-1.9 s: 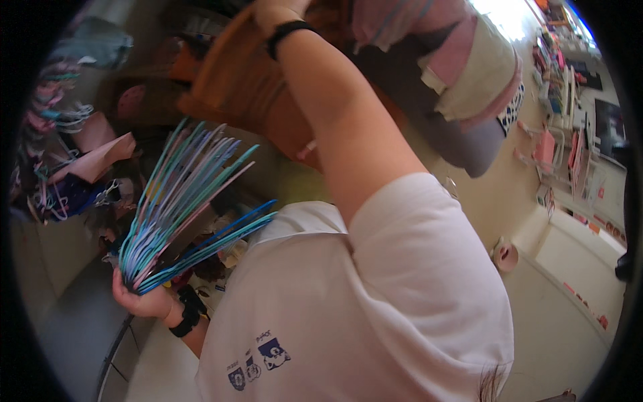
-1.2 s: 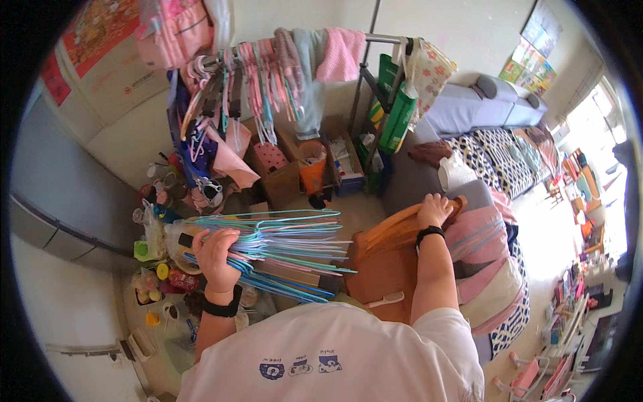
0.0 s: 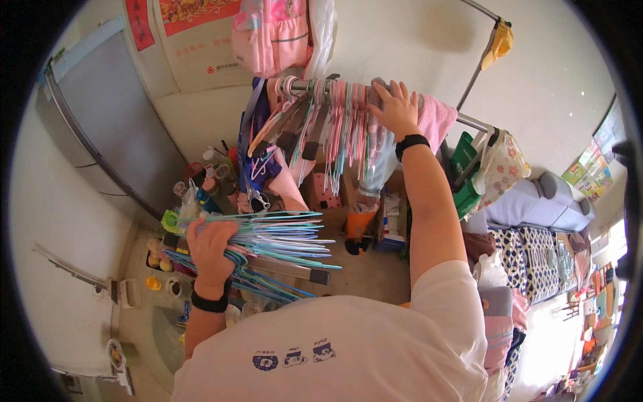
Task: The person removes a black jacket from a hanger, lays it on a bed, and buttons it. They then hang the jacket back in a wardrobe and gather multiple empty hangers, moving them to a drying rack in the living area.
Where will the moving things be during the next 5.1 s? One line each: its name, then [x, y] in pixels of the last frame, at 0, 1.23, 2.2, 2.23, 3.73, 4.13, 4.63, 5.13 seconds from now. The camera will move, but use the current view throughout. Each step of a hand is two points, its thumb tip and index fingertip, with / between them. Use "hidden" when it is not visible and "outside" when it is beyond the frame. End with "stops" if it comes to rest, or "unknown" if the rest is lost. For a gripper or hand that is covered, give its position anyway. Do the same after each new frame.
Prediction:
bunch of pastel wire hangers: [276, 236] [309, 266] [345, 253] [348, 252] [434, 241] [400, 241] [386, 241] [410, 251]
bunch of blue, pink and clip hangers: [266, 281] [282, 299] [299, 304] [300, 303] [316, 282] [335, 287] [311, 283] [281, 314]
bunch of mauve, grey and pink towels: [402, 126] [467, 141] stops
left hand: [233, 236]/[232, 227] [286, 243]/[285, 232] [280, 250]/[278, 248] [281, 248]/[276, 247] [301, 230]/[300, 224] [329, 255]/[340, 254] [313, 296]/[315, 291] [276, 277]/[265, 277]
right hand: [374, 107]/[378, 84] [296, 263]/[286, 219] [364, 231]/[363, 194] [372, 229]/[369, 193] [463, 204]/[463, 181] [419, 194]/[421, 175] [401, 185]/[403, 172] [438, 210]/[434, 191]

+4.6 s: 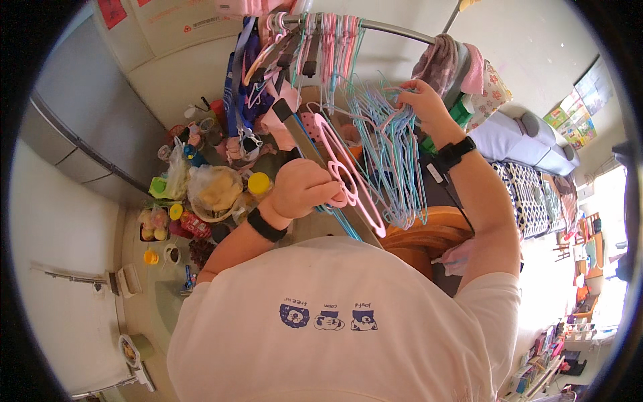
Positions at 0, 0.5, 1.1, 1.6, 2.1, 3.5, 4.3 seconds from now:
bunch of pastel wire hangers: [389, 151] [415, 156] [443, 158] [407, 125] [395, 79] [402, 73] [391, 76]
bunch of blue, pink and clip hangers: [332, 181] [302, 223] [312, 216] [302, 190] [289, 176] [309, 172] [304, 176]
left hand: [334, 197]/[337, 188] [292, 184]/[284, 181] [309, 178]/[300, 174] [292, 160]/[285, 155] [281, 152]/[274, 150] [297, 150]/[289, 147] [292, 157]/[285, 153]
right hand: [398, 96]/[398, 87] [437, 113]/[430, 97] [475, 118]/[471, 107] [421, 81]/[423, 79] [398, 27]/[405, 28] [398, 25]/[405, 20] [394, 29]/[399, 23]

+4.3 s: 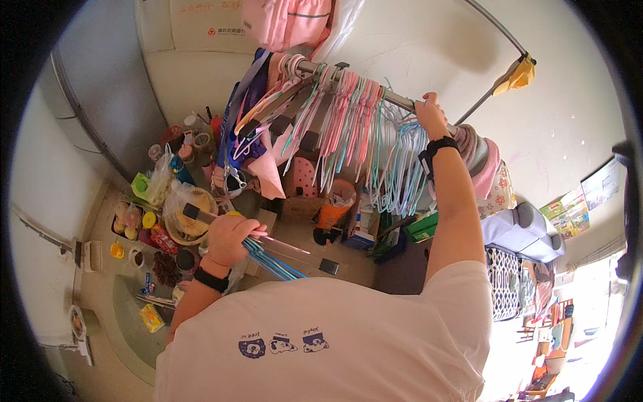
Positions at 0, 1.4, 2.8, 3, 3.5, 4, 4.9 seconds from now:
bunch of blue, pink and clip hangers: [269, 256] [276, 253] [264, 331] [297, 344] [447, 291] [445, 275] [422, 198]
left hand: [262, 232]/[256, 227] [272, 232]/[265, 227] [291, 275]/[291, 260] [309, 298]/[323, 272] [386, 186]/[380, 147] [392, 188]/[378, 146] [361, 201]/[370, 167]
right hand: [417, 103]/[425, 96] [408, 113]/[398, 79] [281, 293]/[296, 238] [326, 302]/[339, 253] [486, 291]/[502, 260] [486, 265]/[496, 252] [457, 157]/[466, 155]

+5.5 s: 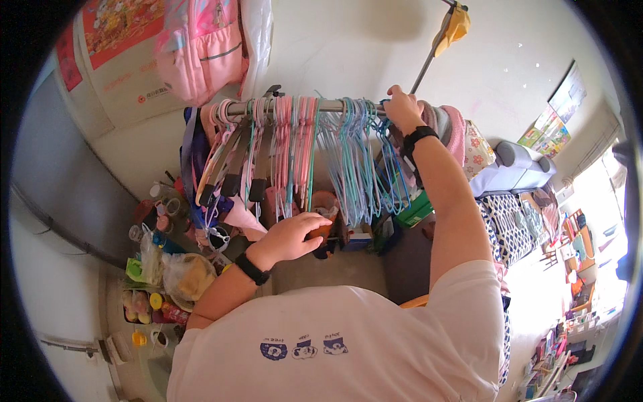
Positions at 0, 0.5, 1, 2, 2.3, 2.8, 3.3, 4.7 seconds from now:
bunch of pastel wire hangers: [352, 163] [352, 163] [347, 153] [354, 150] [350, 150] [351, 146] [354, 145] [332, 162]
bunch of blue, pink and clip hangers: [392, 161] [398, 163] [398, 163] [398, 163] [398, 163] [398, 163] [398, 163] [363, 163]
green hanger: [313, 151] [313, 151] [313, 151] [314, 149] [312, 150] [327, 154] [322, 144] [314, 153]
left hand: [320, 239]/[328, 220] [309, 220]/[311, 197] [314, 205]/[315, 193] [299, 204]/[301, 193] [303, 197]/[299, 183] [330, 186]/[322, 184] [331, 183]/[318, 179] [316, 221]/[318, 217]
right hand: [388, 102]/[391, 96] [339, 137]/[339, 130] [342, 192]/[354, 188] [338, 171]/[339, 178] [330, 172]/[339, 181] [328, 168]/[331, 180] [330, 172]/[334, 180] [359, 121]/[368, 96]

